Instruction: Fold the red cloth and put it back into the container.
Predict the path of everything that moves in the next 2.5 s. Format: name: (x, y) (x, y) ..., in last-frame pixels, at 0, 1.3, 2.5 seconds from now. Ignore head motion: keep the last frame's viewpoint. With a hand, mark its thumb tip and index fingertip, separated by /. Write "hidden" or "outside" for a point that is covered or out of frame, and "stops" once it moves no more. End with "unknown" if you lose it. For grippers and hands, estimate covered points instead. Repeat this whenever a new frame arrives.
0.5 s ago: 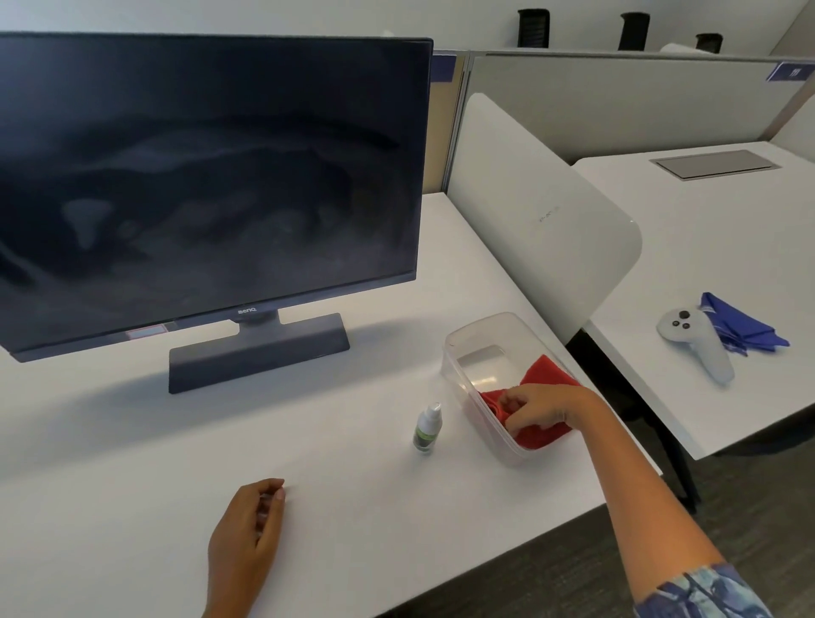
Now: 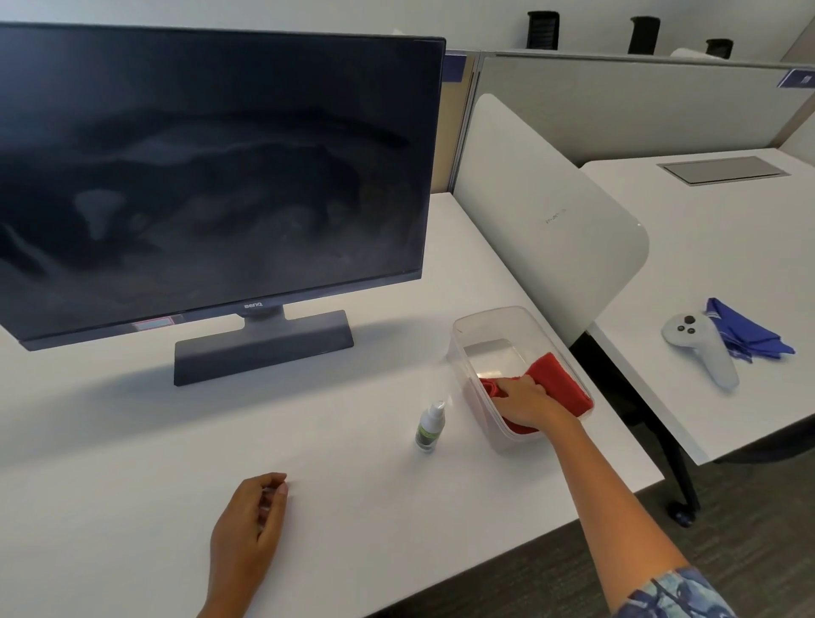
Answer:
small white spray bottle with green label: (430, 427) (450, 365) (499, 338)
left hand: (279, 494)/(286, 482) (283, 489)/(283, 460) (281, 484)/(283, 463)
right hand: (487, 395)/(492, 395) (456, 353)/(456, 347) (473, 329)/(504, 291)

